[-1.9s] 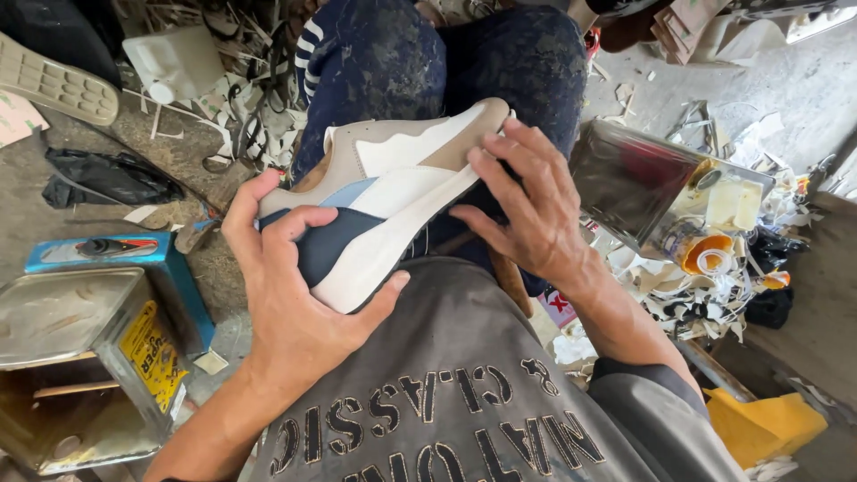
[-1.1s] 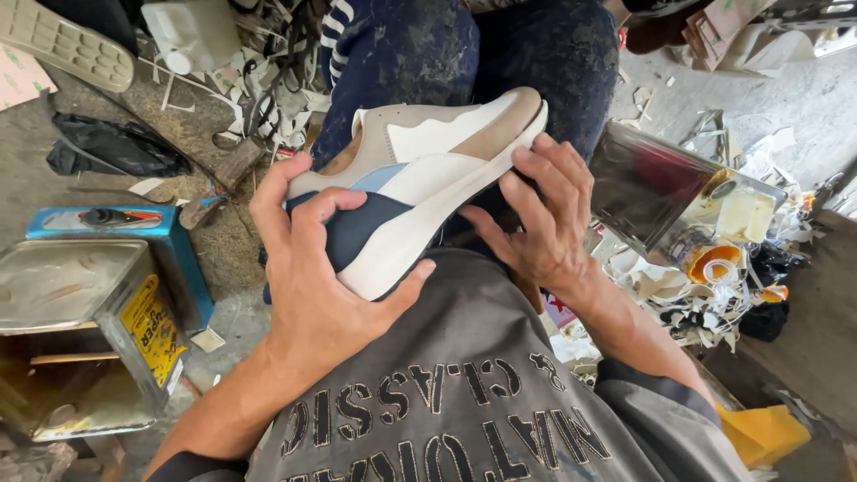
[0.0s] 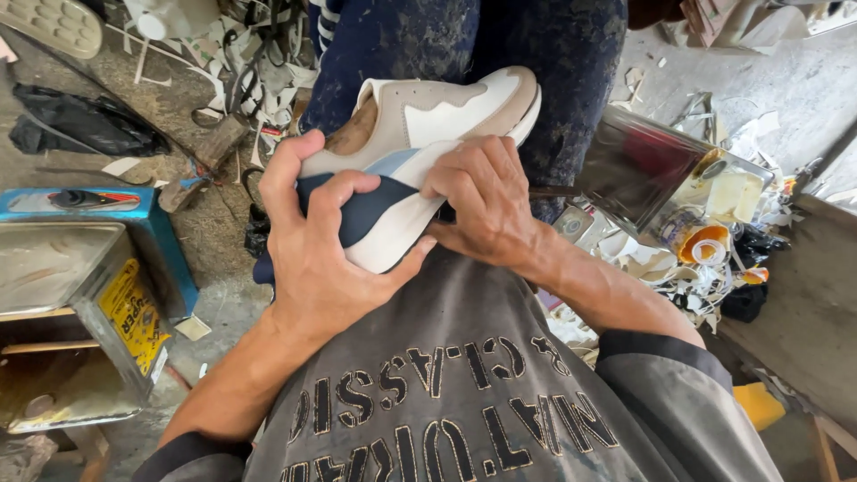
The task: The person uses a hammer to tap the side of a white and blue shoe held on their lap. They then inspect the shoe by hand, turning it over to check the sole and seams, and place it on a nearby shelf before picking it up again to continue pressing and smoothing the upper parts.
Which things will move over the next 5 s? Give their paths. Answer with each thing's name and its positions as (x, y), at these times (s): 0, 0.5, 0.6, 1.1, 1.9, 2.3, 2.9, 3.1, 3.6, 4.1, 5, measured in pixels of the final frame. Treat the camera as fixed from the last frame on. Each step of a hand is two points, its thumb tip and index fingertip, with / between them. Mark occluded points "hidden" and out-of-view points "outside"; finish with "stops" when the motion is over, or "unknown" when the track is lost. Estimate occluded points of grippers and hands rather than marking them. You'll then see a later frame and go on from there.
white, beige and blue sneaker: (408, 161) (415, 138) (416, 142) (415, 146) (410, 141) (417, 141) (415, 143) (417, 142) (422, 154) (420, 143) (427, 154)
left hand: (423, 228)/(362, 172) (430, 232)/(354, 152) (431, 229)/(355, 150) (426, 227)/(348, 151) (421, 226)/(344, 155) (427, 224)/(348, 152) (427, 223)/(350, 161) (426, 224)/(346, 159) (426, 229)/(355, 171) (424, 225)/(350, 165) (424, 234)/(378, 134)
right hand: (416, 215)/(433, 177) (480, 157)/(499, 120) (487, 148)/(502, 127) (486, 151)/(500, 140) (480, 150)/(498, 141) (466, 158)/(484, 144) (470, 159)/(474, 146) (451, 170)/(473, 137) (465, 171)/(477, 173) (454, 169)/(476, 160) (445, 185)/(470, 180)

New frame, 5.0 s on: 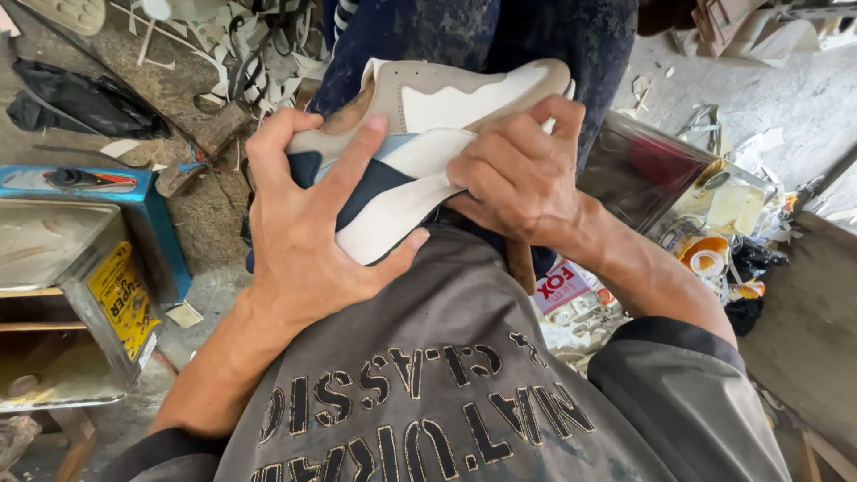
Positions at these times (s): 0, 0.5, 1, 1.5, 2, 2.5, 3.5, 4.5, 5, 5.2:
white, beige and blue sneaker: (422, 145) (418, 132) (418, 133) (423, 145) (425, 193) (429, 194) (427, 188) (438, 133) (478, 80) (482, 82)
left hand: (416, 227)/(372, 121) (428, 240)/(370, 133) (416, 222)/(364, 124) (414, 223)/(369, 128) (430, 290)/(376, 182) (441, 190)/(474, 177) (451, 186)/(445, 195) (424, 213)/(470, 87) (490, 156)/(515, 19) (492, 152)/(514, 20)
right hand: (438, 177)/(464, 174) (405, 136)/(409, 13) (467, 167)/(479, 128) (496, 151)/(493, 171) (472, 217)/(483, 202) (478, 215)/(483, 213) (477, 199)/(485, 211) (519, 175)/(551, 120) (540, 142)/(585, 98) (539, 143)/(578, 112)

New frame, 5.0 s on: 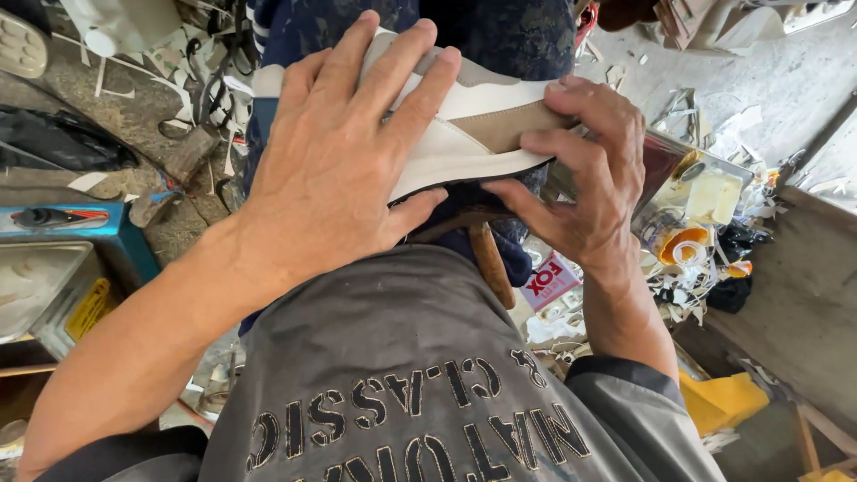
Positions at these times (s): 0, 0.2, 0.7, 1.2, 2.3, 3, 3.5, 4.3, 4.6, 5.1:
white, beige and blue sneaker: (422, 120) (426, 122) (428, 125) (434, 130) (420, 136) (411, 148) (409, 138) (403, 143) (418, 132) (438, 130)
left hand: (446, 190)/(451, 60) (448, 187)/(450, 61) (431, 207)/(451, 64) (414, 205)/(461, 67) (394, 203)/(431, 111) (424, 204)/(416, 117) (419, 191)/(406, 114) (459, 198)/(468, 87) (475, 197)/(485, 82) (496, 200)/(488, 79)
right hand: (491, 179)/(532, 133) (490, 181)/(528, 146) (493, 180)/(526, 149) (438, 202)/(465, 163) (432, 198)/(466, 171) (420, 177)/(451, 136) (467, 188)/(544, 90) (497, 191)/(583, 75) (533, 184)/(596, 100) (526, 174)/(556, 139)

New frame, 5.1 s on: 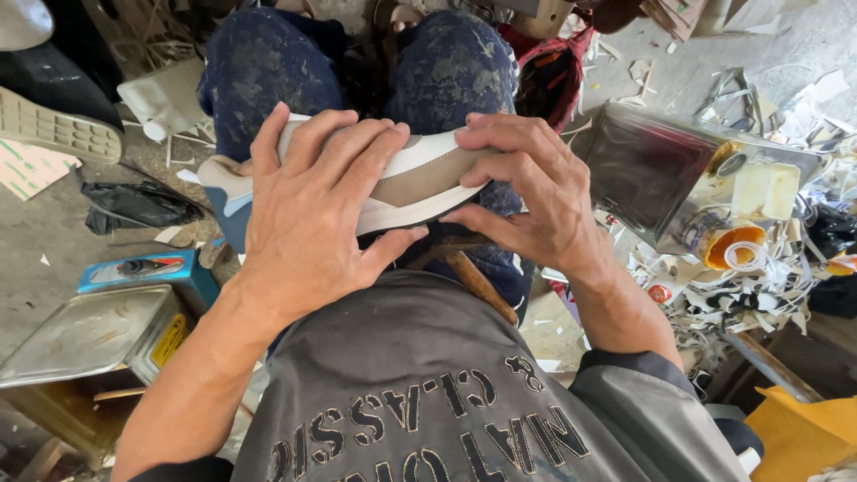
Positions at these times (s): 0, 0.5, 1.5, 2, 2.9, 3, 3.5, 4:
white, beige and blue sneaker: (359, 181) (376, 183) (427, 245) (322, 263) (344, 258) (344, 259) (360, 203) (343, 201)
left hand: (432, 234)/(401, 129) (430, 232)/(400, 145) (418, 319)/(404, 241) (322, 366)/(284, 333) (358, 374)/(316, 326) (356, 371)/(316, 326) (270, 315)/(243, 260) (315, 289)/(289, 236)
right hand: (447, 210)/(471, 174) (452, 218)/(481, 112) (448, 253)/(504, 155) (366, 273)/(377, 234) (358, 337)/(395, 325) (359, 348)/(391, 322) (387, 229)/(397, 152) (372, 247)/(375, 177)

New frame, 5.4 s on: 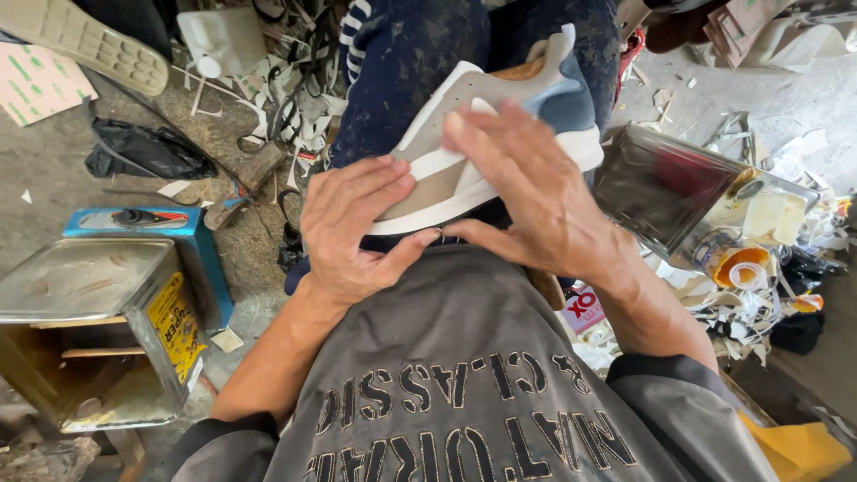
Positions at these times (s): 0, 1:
left hand: (432, 225)/(407, 180) (465, 208)/(452, 158)
right hand: (444, 220)/(469, 116) (487, 200)/(503, 174)

